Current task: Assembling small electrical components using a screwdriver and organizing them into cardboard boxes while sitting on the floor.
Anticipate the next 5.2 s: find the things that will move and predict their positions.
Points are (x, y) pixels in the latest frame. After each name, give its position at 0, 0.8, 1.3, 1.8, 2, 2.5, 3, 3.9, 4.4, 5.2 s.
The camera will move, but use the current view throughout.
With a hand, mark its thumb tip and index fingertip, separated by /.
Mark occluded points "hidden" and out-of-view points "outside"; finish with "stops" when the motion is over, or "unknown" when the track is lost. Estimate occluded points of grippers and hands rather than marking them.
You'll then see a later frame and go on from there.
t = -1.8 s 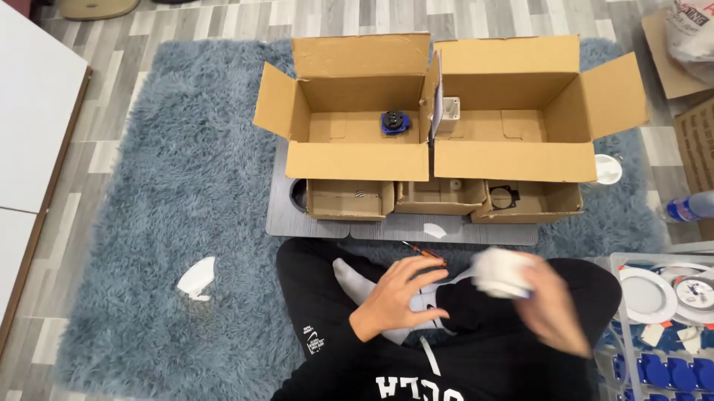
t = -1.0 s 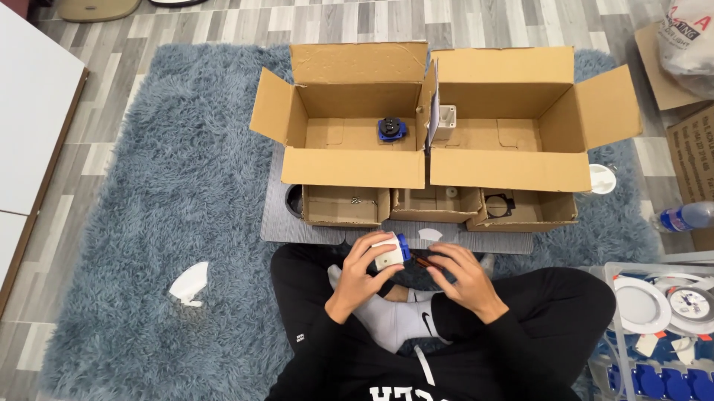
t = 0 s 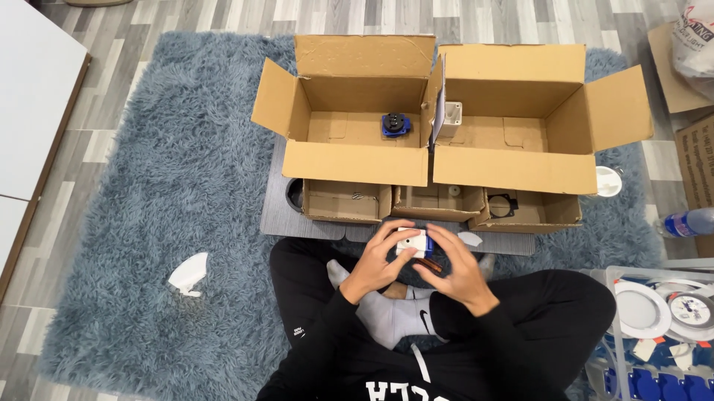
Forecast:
small round white cap: (408, 241) (408, 239) (408, 239) (407, 241) (407, 241) (407, 241) (408, 241) (421, 226) (456, 202) (456, 202)
left hand: (415, 249)/(421, 232) (427, 247)/(405, 235) (417, 241)/(407, 236) (411, 245)/(407, 236) (420, 249)/(411, 235) (420, 246)/(410, 234) (417, 250)/(414, 239) (428, 234)/(425, 228) (441, 251)/(435, 252) (432, 280)/(429, 270)

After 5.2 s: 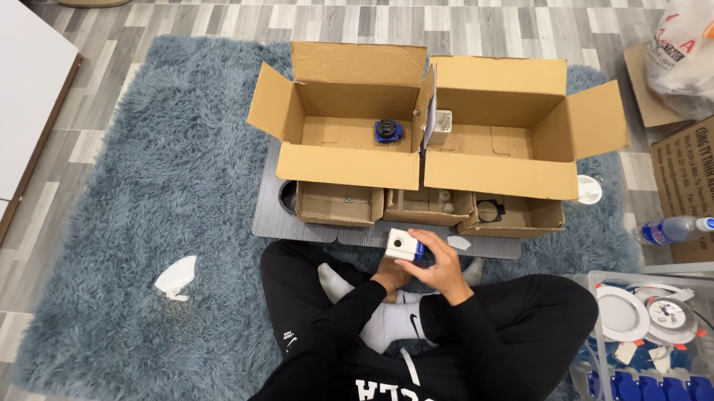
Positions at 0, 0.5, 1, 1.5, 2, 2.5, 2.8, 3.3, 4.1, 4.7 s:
orange-handled screwdriver: hidden hidden (403, 287) (438, 300) (503, 285) (498, 275) (499, 273) (495, 272) stops
left hand: (421, 282)/(418, 273) (418, 276)/(411, 273) (403, 294)/(409, 283) (431, 311)/(429, 287) (417, 261)/(414, 231) (420, 254)/(415, 230) (421, 253)/(415, 230) (413, 253)/(413, 228) stops
right hand: (398, 258)/(409, 233) (400, 259)/(410, 232) (430, 300)/(439, 273) (463, 309)/(457, 300) (540, 292)/(537, 287) (532, 278)/(530, 275) (533, 273)/(528, 271) (517, 288)/(517, 277) (517, 268)/(507, 265) (515, 272)/(510, 267)

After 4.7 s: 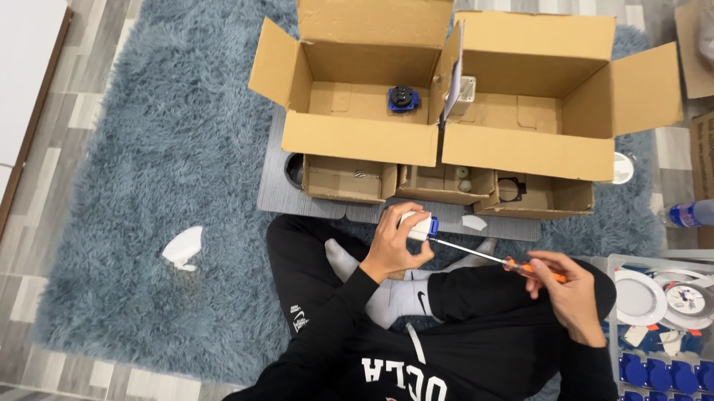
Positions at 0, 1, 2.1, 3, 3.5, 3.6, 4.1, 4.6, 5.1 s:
orange-handled screwdriver: (510, 264) (510, 264) (513, 261) (513, 261) (515, 262) (516, 261) (516, 261) (519, 262) (528, 262)
left hand: (425, 239)/(426, 214) (426, 239)/(426, 214) (426, 239)/(425, 215) (427, 239)/(426, 214) (427, 239)/(426, 215) (427, 240)/(426, 215) (428, 239)/(426, 215) (430, 239)/(428, 214) (433, 235)/(444, 231)
right hand: (534, 262)/(528, 255) (534, 261)/(526, 257) (535, 268)/(534, 256) (537, 264)/(533, 256) (539, 263)/(533, 257) (538, 270)/(537, 259) (541, 265)/(535, 259) (543, 266)/(537, 259) (556, 272)/(552, 263)

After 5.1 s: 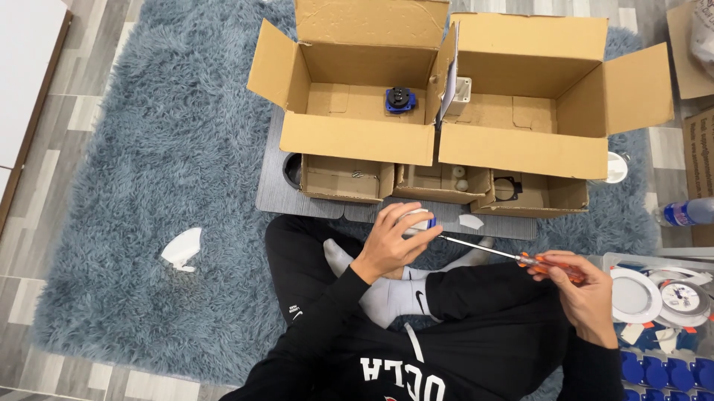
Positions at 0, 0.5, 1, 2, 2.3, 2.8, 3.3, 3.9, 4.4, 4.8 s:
orange-handled screwdriver: (523, 260) (527, 263) (527, 258) (523, 265) (517, 263) (512, 259) (513, 257) (514, 254) (507, 256) (504, 260)
left hand: (429, 233)/(440, 229) (390, 202)/(388, 199) (423, 237)/(417, 215) (409, 243)/(419, 222) (411, 237)/(427, 216) (407, 229)/(428, 218) (435, 241)/(432, 218) (438, 233)/(433, 217) (426, 231)/(431, 219) (426, 232)/(431, 219)
right hand: (551, 269)/(547, 260) (556, 273)/(551, 264) (559, 274)/(551, 259) (569, 269)/(560, 266) (562, 267)/(553, 264) (555, 261)/(547, 260) (554, 253)/(542, 255) (558, 247)/(542, 253) (530, 270)/(533, 260) (532, 257)/(525, 255)

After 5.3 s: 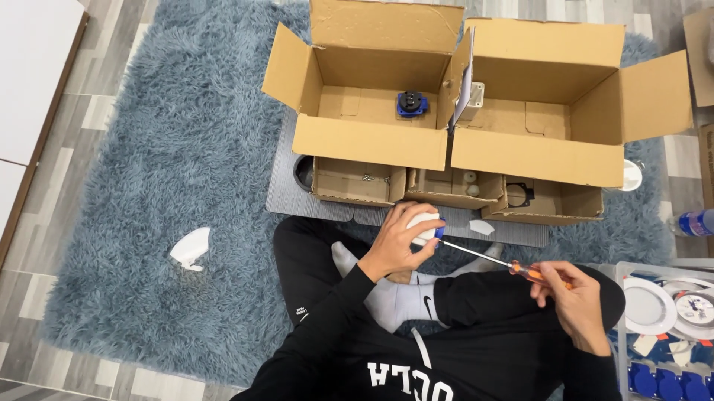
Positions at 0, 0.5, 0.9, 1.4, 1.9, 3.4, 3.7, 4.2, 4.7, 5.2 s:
orange-handled screwdriver: (514, 267) (514, 267) (517, 265) (516, 268) (516, 271) (515, 270) (520, 266) (520, 266) (530, 270) (534, 269)
left hand: (435, 239)/(442, 226) (435, 238)/(441, 225) (435, 239)/(442, 226) (435, 239)/(441, 226) (435, 239)/(441, 226) (435, 238)/(441, 224) (435, 239)/(441, 224) (433, 242)/(441, 225) (441, 240)/(443, 223) (422, 229)/(429, 223)
right hand: (544, 265)/(531, 268) (552, 262)/(530, 263) (540, 281)/(542, 269) (542, 283)/(541, 272) (542, 275)/(534, 270) (547, 265)/(529, 270) (541, 282)/(544, 270) (541, 282)/(543, 267) (556, 281)/(549, 273) (563, 280)/(555, 271)

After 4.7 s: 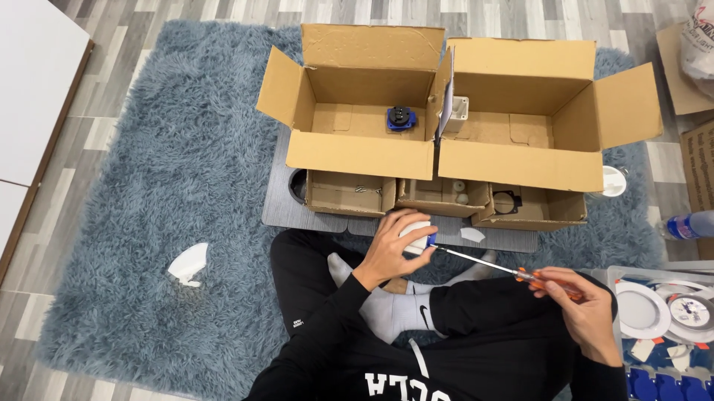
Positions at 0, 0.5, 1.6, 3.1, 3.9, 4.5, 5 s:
left hand: (433, 247)/(434, 230) (413, 236)/(420, 229) (420, 255)/(426, 219) (435, 248)/(437, 238) stops
right hand: (547, 285)/(540, 277) (554, 283)/(547, 275) (557, 281)/(554, 274) (546, 274)/(537, 283) (545, 274)/(525, 273) stops

